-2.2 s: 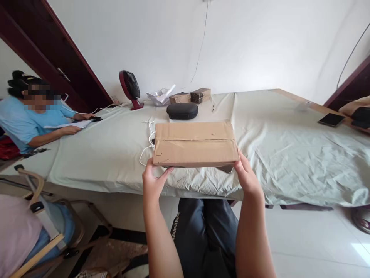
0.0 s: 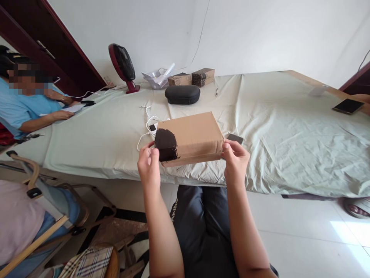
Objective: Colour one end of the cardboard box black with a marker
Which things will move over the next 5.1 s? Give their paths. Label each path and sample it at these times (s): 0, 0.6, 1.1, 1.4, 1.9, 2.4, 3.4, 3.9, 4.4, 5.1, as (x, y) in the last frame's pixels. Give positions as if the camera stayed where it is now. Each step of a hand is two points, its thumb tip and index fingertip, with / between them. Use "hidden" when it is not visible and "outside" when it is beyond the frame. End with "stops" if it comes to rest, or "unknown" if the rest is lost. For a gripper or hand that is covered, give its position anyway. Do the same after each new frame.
brown cardboard box with a black-coloured corner: (190, 139) (186, 130) (195, 111) (195, 114) (193, 117) (197, 115) (197, 122) (196, 124) (194, 121) (192, 125)
left hand: (155, 147)/(157, 157) (167, 154)/(159, 157) (178, 131)/(170, 120) (175, 126)/(172, 127) (175, 129)/(170, 125) (174, 130)/(174, 123) unknown
right hand: (223, 141)/(220, 142) (207, 146)/(212, 131) unknown

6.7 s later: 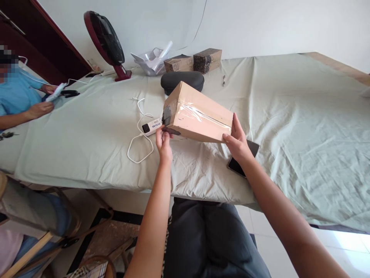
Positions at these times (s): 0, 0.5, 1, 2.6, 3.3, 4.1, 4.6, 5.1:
brown cardboard box with a black-coloured corner: (197, 114) (194, 123) (193, 126) (198, 129) stops
left hand: (166, 132)/(165, 127) (162, 136)/(164, 126) (166, 135)/(162, 127) (169, 143)/(172, 126) (184, 145)/(173, 126) stops
right hand: (223, 134)/(232, 110) (219, 135)/(225, 111) (223, 130)/(219, 120) (225, 134)/(230, 125) (231, 129)/(231, 125) stops

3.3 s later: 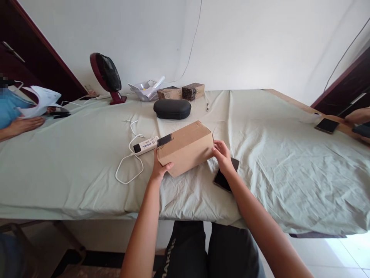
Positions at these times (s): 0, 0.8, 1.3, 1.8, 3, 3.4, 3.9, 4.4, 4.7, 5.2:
brown cardboard box with a black-coloured corner: (185, 148) (185, 148) (186, 148) (186, 148) (175, 146) stops
left hand: (172, 162)/(163, 146) (173, 163)/(163, 145) (173, 163)/(163, 145) (173, 163)/(163, 144) (166, 157)/(152, 145) (168, 156)/(155, 145) (169, 156)/(156, 145) (161, 155)/(155, 143) stops

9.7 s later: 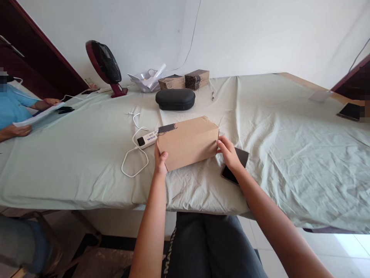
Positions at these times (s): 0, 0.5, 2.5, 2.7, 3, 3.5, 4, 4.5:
brown cardboard box with a black-coloured corner: (188, 143) (191, 144) (187, 143) (194, 141) (196, 127) (180, 140) (175, 145) (176, 146)
left hand: (166, 153)/(165, 138) (166, 150)/(166, 138) (153, 146)/(163, 142) (150, 148)/(160, 139) (169, 157)/(164, 133) (162, 152)/(171, 140) (151, 147)/(165, 141) (150, 146)/(165, 140)
right hand: (216, 141)/(215, 145) (217, 140)/(215, 144) (211, 151)/(210, 133) (216, 144)/(211, 135) (213, 145)/(213, 131) (197, 161)/(209, 133) (227, 159)/(241, 148) (223, 171)/(241, 156)

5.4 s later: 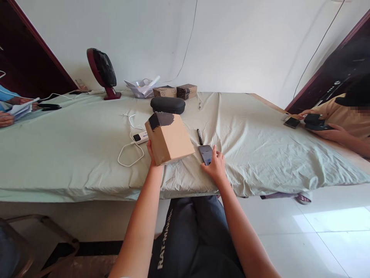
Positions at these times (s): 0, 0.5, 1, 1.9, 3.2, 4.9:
brown cardboard box with a black-coloured corner: (169, 138) (169, 139) (173, 145) (178, 128) (184, 128) (184, 129)
black smartphone: (207, 155) (208, 155) (187, 137) (186, 142) (223, 151) (223, 151)
left hand: (148, 140)/(160, 134) (151, 138)/(161, 135) (170, 139)/(176, 138) (169, 147)/(168, 133) (179, 145)/(166, 128) (158, 132)/(166, 130)
right hand: (204, 163)/(216, 146) (204, 147)/(204, 151) (186, 135)/(189, 130) (195, 135)/(184, 132) (198, 142)/(198, 126) (201, 135)/(206, 121)

